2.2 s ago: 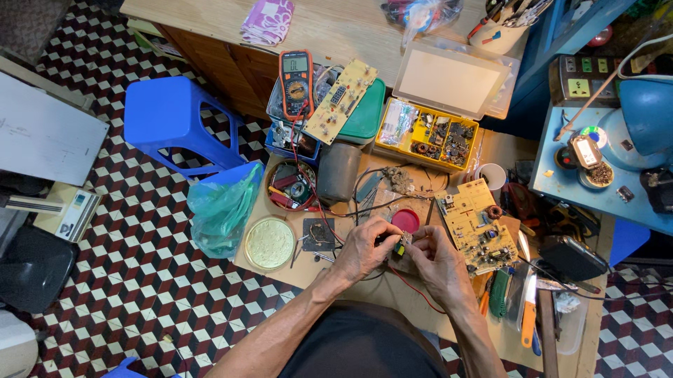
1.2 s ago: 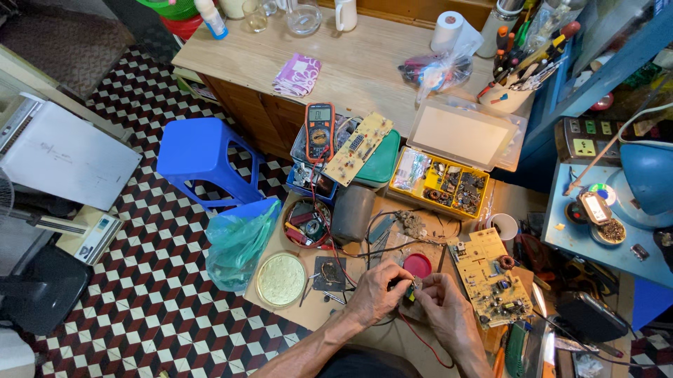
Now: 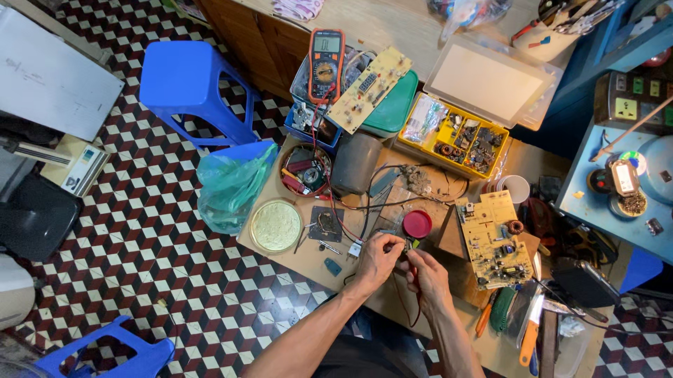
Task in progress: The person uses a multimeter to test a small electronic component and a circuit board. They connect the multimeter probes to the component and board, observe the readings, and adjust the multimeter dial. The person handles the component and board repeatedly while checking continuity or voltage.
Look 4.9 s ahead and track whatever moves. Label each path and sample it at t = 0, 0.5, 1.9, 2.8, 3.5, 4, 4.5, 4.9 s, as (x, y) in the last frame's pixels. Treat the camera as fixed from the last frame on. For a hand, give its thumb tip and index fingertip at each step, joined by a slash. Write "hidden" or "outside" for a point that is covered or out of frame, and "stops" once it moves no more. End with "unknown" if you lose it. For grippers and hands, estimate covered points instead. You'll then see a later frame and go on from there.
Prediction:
small black rectifier chip: (407, 246) (413, 218) stops
red multimeter probe: (414, 271) (408, 265) (369, 214) (376, 215) (377, 217) stops
black multimeter probe: (388, 248) (379, 252) (334, 203) (348, 209) (349, 211) stops
left hand: (400, 244)/(399, 242) (387, 241)/(392, 238) (343, 181)/(349, 190) (337, 109)/(335, 101) stops
right hand: (411, 254)/(407, 250) (404, 249)/(393, 243) (366, 196)/(361, 189) (375, 196)/(370, 189) (376, 198)/(370, 193) (378, 200)/(371, 194) stops

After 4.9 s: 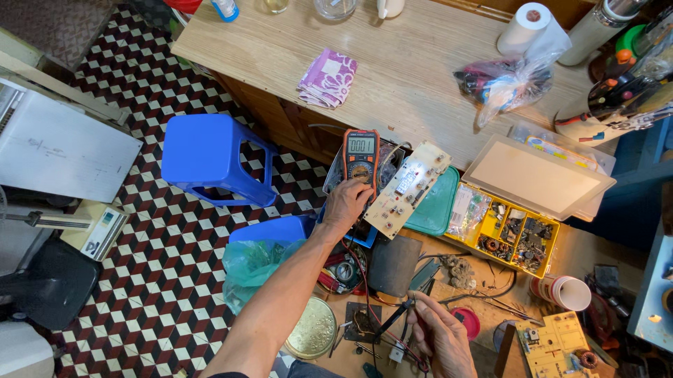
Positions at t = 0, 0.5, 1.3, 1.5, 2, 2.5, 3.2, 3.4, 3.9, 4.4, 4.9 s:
small black rectifier chip: (462, 321) (462, 321) (462, 321) (462, 321) (462, 322) (514, 377) outside outside outside outside outside
red multimeter probe: (425, 328) (427, 337) outside (467, 350) (464, 334) outside outside outside outside outside outside
black multimeter probe: (394, 317) (397, 324) (382, 334) (381, 338) (397, 377) outside outside outside outside outside outside
orange multimeter's rotary dial: (360, 172) (361, 170) (377, 195) stops
left hand: (371, 192)/(367, 189) (376, 187)/(368, 182) (385, 323)/(391, 314) (386, 326)/(393, 321) (412, 365)/(418, 360) outside/(495, 375) outside outside outside outside outside
right hand: (424, 305)/(414, 295) (429, 315)/(420, 303) (468, 373)/(466, 370) (459, 341)/(468, 339) (455, 322)/(471, 321) outside outside outside outside outside outside/(516, 377)

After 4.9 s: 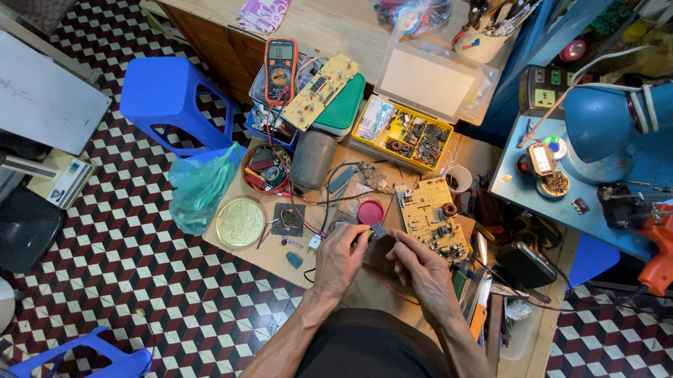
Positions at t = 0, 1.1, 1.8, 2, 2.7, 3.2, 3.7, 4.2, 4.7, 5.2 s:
small black rectifier chip: (379, 230) (376, 232) (377, 235) (376, 239) (381, 244) (380, 242) (375, 238) (378, 241) stops
red multimeter probe: (408, 258) (398, 254) (399, 256) (400, 252) (404, 254) (405, 251) (397, 244) (400, 246) stops
left hand: (366, 234)/(365, 227) (372, 239)/(371, 231) (372, 238)/(372, 231) (371, 238)/(370, 231) (374, 239)/(374, 235) (374, 242)/(373, 239) (370, 235)/(367, 233) (372, 237)/(370, 236) stops
right hand: (402, 247)/(394, 233) (384, 246)/(380, 237) (385, 244)/(380, 237) (385, 246)/(379, 239) (389, 250)/(382, 243) (392, 250)/(385, 245) (386, 241)/(379, 239) stops

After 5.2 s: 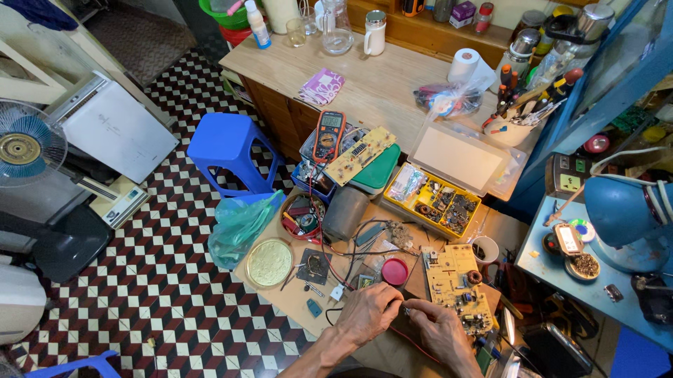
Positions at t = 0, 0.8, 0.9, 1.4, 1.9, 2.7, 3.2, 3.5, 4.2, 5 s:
small black rectifier chip: (405, 308) (418, 316) (420, 313) (418, 314) (418, 313) (413, 310) stops
red multimeter probe: (426, 319) (439, 314) (442, 312) (442, 314) (441, 313) (432, 317) (429, 316) stops
left hand: (398, 304)/(397, 301) (408, 309)/(410, 300) (407, 309)/(409, 299) (407, 312)/(411, 306) (405, 312)/(408, 305) (406, 307)/(406, 300) (402, 308)/(402, 301) stops
right hand: (414, 311)/(407, 307) (428, 309)/(422, 311) (430, 306)/(425, 308) (428, 307)/(423, 309) (438, 306)/(430, 306) (422, 308)/(420, 298) stops

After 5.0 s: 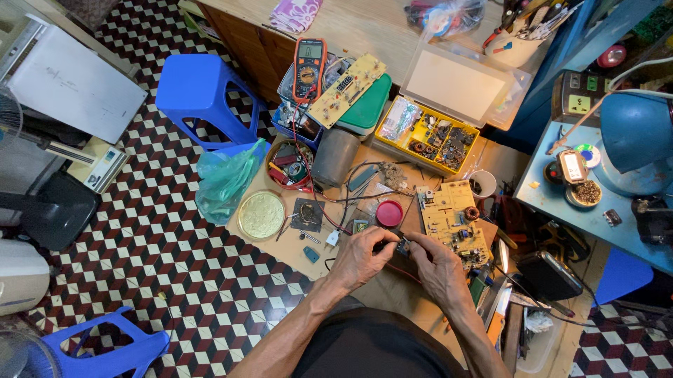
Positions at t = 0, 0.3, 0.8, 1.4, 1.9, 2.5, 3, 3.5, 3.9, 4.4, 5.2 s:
small black rectifier chip: (403, 247) (400, 247) (398, 247) (399, 246) (400, 250) (402, 251) (403, 253) (392, 244) (376, 241) (378, 231) (429, 244)
red multimeter probe: (422, 251) (419, 252) (415, 250) (418, 250) (420, 255) (423, 256) (424, 257) (412, 249) (397, 246) (412, 310) (425, 299)
black multimeter probe: (382, 245) (380, 246) (379, 244) (380, 242) (379, 246) (381, 248) (381, 249) (372, 241) (356, 235) (369, 232) (401, 235)
left hand: (394, 244)/(395, 239) (393, 246)/(394, 240) (390, 245)/(390, 239) (390, 242)/(390, 236) (393, 247)/(393, 243) (394, 247)/(395, 244) (395, 249)/(396, 246) (384, 240)/(383, 237) (366, 235)/(367, 231) (381, 231)/(381, 227) (418, 239)/(421, 232)
right hand: (413, 245)/(409, 235) (409, 250)/(406, 239) (405, 247)/(404, 240) (405, 244)/(403, 236) (409, 253)/(405, 246) (411, 253)/(405, 247) (412, 255)/(407, 248) (401, 245)/(397, 239) (389, 240)/(387, 233) (405, 298)/(403, 294) (428, 288)/(426, 279)

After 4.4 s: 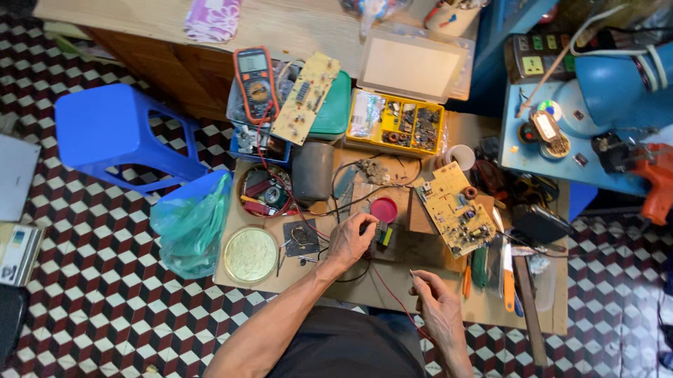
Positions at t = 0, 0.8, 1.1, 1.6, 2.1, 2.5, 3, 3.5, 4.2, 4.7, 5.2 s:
small black rectifier chip: (369, 225) (422, 222) (422, 222) (422, 222) (422, 222) (422, 222) hidden hidden hidden hidden hidden
red multimeter probe: (426, 289) (437, 275) (418, 271) (392, 251) (358, 222) (333, 202) (296, 136) (285, 140) (289, 143) (390, 194) (438, 211)
black multimeter probe: (362, 229) (395, 223) (383, 233) (357, 226) (320, 207) (320, 210) (297, 134) (286, 139) (290, 145) (415, 202) (477, 233)
left hand: (374, 225)/(372, 220) (414, 222)/(412, 214) (403, 234)/(401, 230) (375, 228)/(374, 225) (336, 195)/(333, 194) (270, 126)/(265, 120) (281, 114)/(274, 112) (280, 124)/(269, 130) (282, 111)/(279, 117) (382, 176)/(393, 186) (441, 197)/(444, 210)
right hand: (418, 280)/(412, 276) (437, 265)/(430, 256) (417, 246)/(409, 234) (392, 233)/(384, 223) (355, 201)/(344, 202) (325, 181)/(321, 186) (284, 133)/(296, 126) (278, 141)/(283, 124) (280, 148)/(287, 137) (411, 199)/(406, 197) (462, 214)/(464, 212)

